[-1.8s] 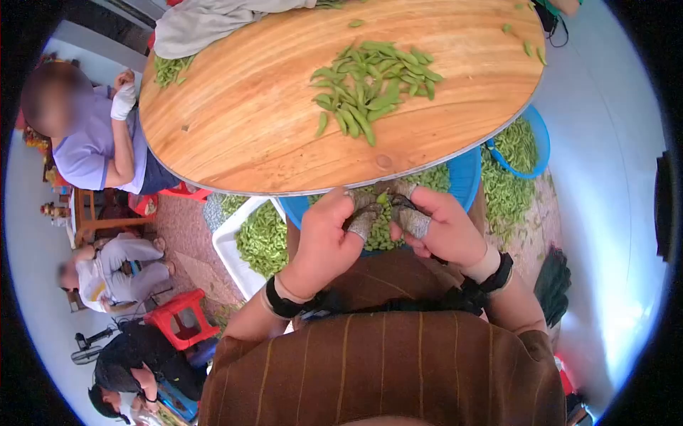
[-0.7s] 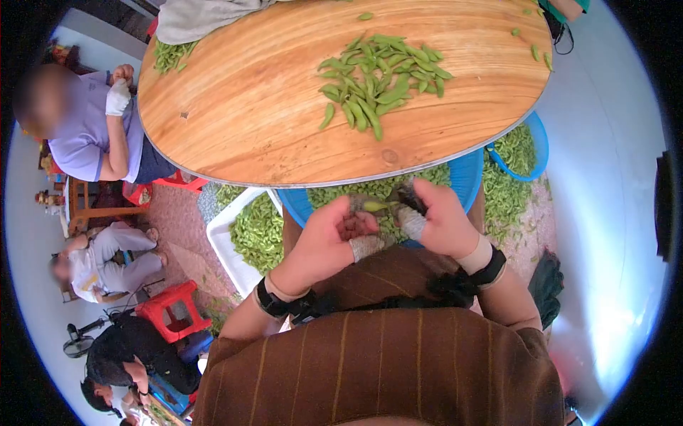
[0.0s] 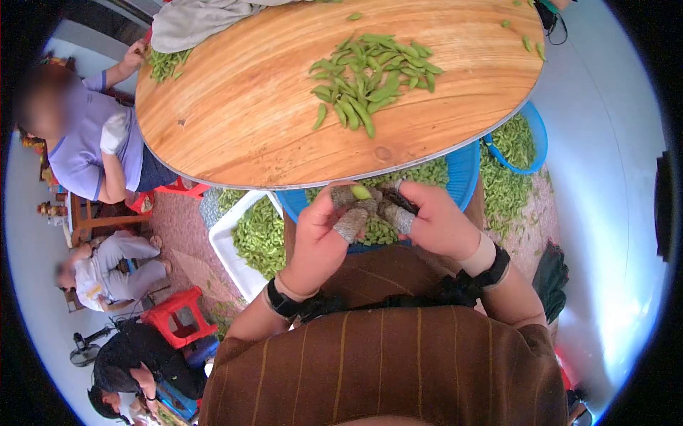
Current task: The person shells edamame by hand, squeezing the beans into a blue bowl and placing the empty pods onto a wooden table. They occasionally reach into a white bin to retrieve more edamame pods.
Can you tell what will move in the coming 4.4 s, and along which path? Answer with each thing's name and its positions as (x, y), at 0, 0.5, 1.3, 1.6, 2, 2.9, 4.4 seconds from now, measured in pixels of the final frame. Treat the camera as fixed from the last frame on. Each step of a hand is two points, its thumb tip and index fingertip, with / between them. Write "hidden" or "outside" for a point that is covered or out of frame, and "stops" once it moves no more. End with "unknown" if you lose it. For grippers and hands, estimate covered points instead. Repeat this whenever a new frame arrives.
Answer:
green edamame pod: (362, 193) (377, 200) (382, 205) (337, 225) hidden hidden hidden
green edamame pod: (320, 116) (320, 116) (320, 116) (320, 116) (320, 116) (385, 190) (299, 239)
small black shelling tool: (399, 198) (402, 205) (408, 209) (398, 206) (393, 206) (410, 199) (387, 214)
left hand: (363, 213)/(369, 195) (367, 217)/(377, 205) (359, 201)/(373, 210) (330, 234)/(328, 231) (311, 164)/(307, 153) (364, 207)/(375, 194) (301, 246)/(296, 235)
right hand: (390, 216)/(389, 212) (402, 232)/(388, 206) (392, 222)/(385, 199) (393, 210)/(395, 201) (388, 213)/(400, 207) (410, 219)/(398, 212) (383, 227)/(382, 214)

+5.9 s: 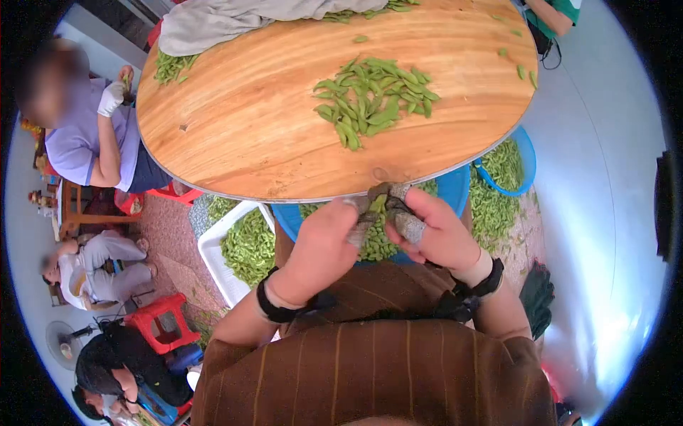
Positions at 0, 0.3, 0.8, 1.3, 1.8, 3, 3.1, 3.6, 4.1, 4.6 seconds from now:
long green edamame pod: (378, 202) (372, 219) (375, 215) (370, 234) (361, 241) hidden hidden hidden hidden hidden
green edamame pod: (350, 135) (350, 135) (350, 135) (350, 135) (350, 135) (350, 135) (350, 135) (350, 135) (348, 130) (357, 168)
small black shelling tool: (398, 207) (394, 217) (404, 224) (383, 228) (391, 224) (413, 223) (415, 228) (396, 229) (411, 230) (414, 209)
left hand: (354, 230)/(358, 215) (353, 232)/(357, 224) (367, 232)/(377, 236) (363, 253)/(375, 257) (353, 247)/(354, 254) (346, 177)/(343, 162) (350, 173)/(345, 155) (341, 179)/(339, 157) (338, 141)/(331, 125) (332, 159)/(328, 133)
right hand: (396, 225)/(379, 212) (392, 227)/(378, 217) (405, 234)/(390, 227) (383, 241)/(390, 220) (383, 236)/(389, 220) (409, 232)/(416, 226) (412, 237)/(418, 230) (393, 237)/(399, 228) (408, 240)/(414, 234) (393, 226)/(398, 214)

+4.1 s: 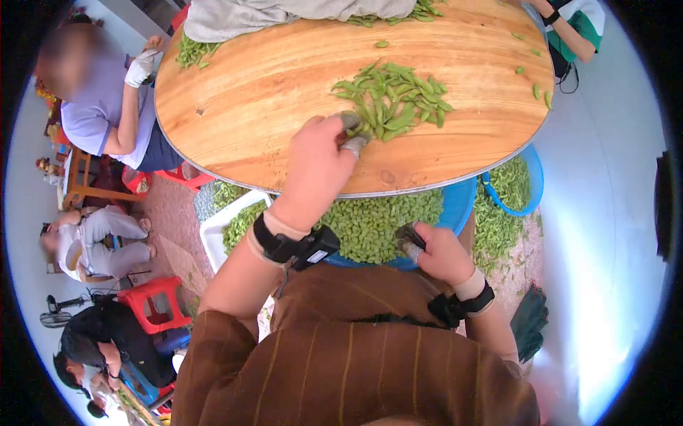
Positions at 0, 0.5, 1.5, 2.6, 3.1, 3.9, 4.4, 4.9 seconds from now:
green edamame pod: (361, 131) (366, 168) (387, 208) (388, 225) (381, 244) (374, 213) (379, 219) (376, 209)
small black shelling tool: (412, 236) (417, 215) (410, 219) (411, 226) (397, 236) (398, 234) (400, 231) (403, 221)
left hand: (351, 141)/(345, 124) (342, 156)/(341, 131) (362, 232)/(369, 226) (376, 238)/(375, 249) (374, 255)/(372, 261) (361, 234)/(367, 233) (373, 237)/(374, 244) (370, 233)/(377, 236)
right hand: (408, 245)/(415, 240) (395, 229)/(401, 218) (405, 245)/(399, 229) (403, 242)/(390, 228) (394, 253)/(407, 240) (397, 254)/(387, 243) (398, 241)/(389, 240) (400, 234)/(390, 227)

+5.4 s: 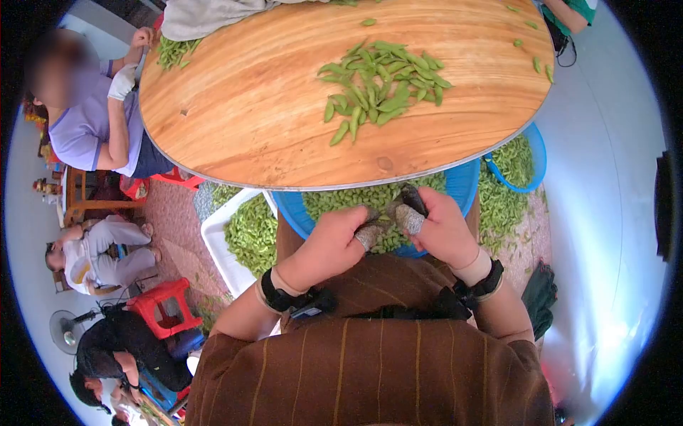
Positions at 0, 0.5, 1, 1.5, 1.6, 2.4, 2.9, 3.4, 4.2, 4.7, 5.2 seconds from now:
green edamame pod: (381, 223) (375, 245) (257, 227) hidden hidden hidden hidden hidden hidden hidden hidden
green edamame pod: (339, 133) (339, 133) (339, 133) (337, 128) (337, 142) (372, 199) (379, 208) (378, 219) (375, 223) (365, 220) (368, 232)
small black shelling tool: (413, 200) (402, 224) (379, 225) (396, 217) (397, 216) (388, 205) (392, 209) (396, 214) (397, 224) (402, 217) (392, 212)
left hand: (373, 237)/(368, 232) (376, 253)/(369, 252) (252, 241)/(242, 241) (317, 155)/(316, 138) (307, 168)/(310, 152) (353, 218)/(355, 203) (358, 224)/(354, 214) (358, 232)/(355, 224) (357, 215)/(369, 225) (351, 234)/(354, 239) (358, 229)/(365, 243)
right hand: (396, 213)/(406, 217) (387, 244)/(395, 243) (377, 235)/(380, 222) (391, 230)/(395, 219) (390, 230)/(390, 217) (387, 218)/(373, 206) (392, 220)/(382, 217) (406, 232)/(391, 227) (392, 239)/(379, 219) (392, 223)/(404, 214) (379, 230)/(379, 227)

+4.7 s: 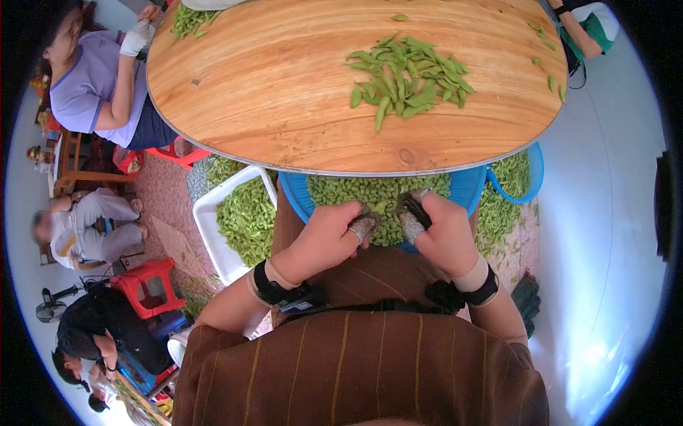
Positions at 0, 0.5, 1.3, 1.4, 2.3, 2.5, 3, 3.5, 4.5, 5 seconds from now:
green edamame pod: (377, 211) (384, 223) hidden hidden hidden hidden hidden hidden hidden hidden
green edamame pod: (381, 113) (381, 113) (381, 113) (383, 112) (399, 191) (402, 201) (393, 191) (389, 221) (260, 214) hidden
small black shelling tool: (416, 211) (413, 205) (410, 211) (416, 213) (417, 199) (418, 207) (413, 206) (402, 212) (392, 217) (407, 213)
left hand: (364, 223)/(366, 229) (376, 219)/(382, 233) (367, 136)/(364, 118) (367, 134)/(365, 118) (372, 206)/(382, 192) (383, 217)/(392, 209) (385, 211)/(378, 207) (371, 239)/(375, 233) (252, 220)/(258, 203) (336, 114)/(342, 99)
right hand: (406, 216)/(418, 208) (400, 221)/(398, 218) (406, 221)/(419, 215) (411, 222)/(426, 218) (414, 209)/(402, 197) (418, 208)/(401, 203) (410, 212)/(402, 211) (399, 227)/(409, 210) (385, 229)/(390, 217) (406, 226)/(413, 221)

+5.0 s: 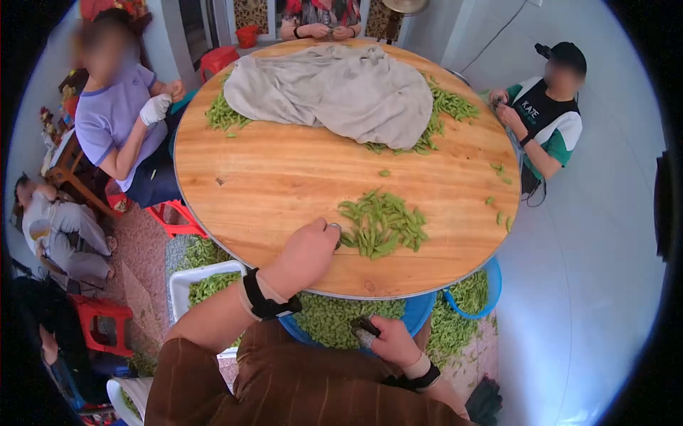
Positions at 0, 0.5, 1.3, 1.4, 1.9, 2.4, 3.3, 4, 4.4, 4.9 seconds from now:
green edamame pod: (344, 239) (366, 300) (366, 308) (366, 309) (366, 313) (359, 321) hidden hidden hidden hidden
green edamame pod: hidden (347, 241) (347, 241) (347, 241) (347, 241) (347, 241) (347, 241) (364, 249) (365, 271) (357, 260)
small black shelling tool: (366, 325) (387, 303) (382, 314) (381, 315) (378, 321) (376, 327) (384, 285) (406, 292) (396, 278) (389, 291)
left hand: (326, 248)/(332, 239) (355, 308)/(367, 294) (323, 317)/(318, 309) (325, 310)/(320, 304) (349, 323)/(356, 316) (349, 315)/(357, 323) (284, 311)/(282, 303) (345, 268)/(349, 262) (346, 288)/(353, 273) (346, 279)/(352, 267)
right hand: (364, 334)/(370, 331) (372, 309)/(369, 301) (350, 318)/(347, 305) (359, 315)/(351, 302) (376, 331)/(367, 324) (364, 335)/(360, 322) (371, 297)/(375, 286) (390, 298)/(385, 288) (378, 281)/(376, 278) (381, 305)/(379, 274)

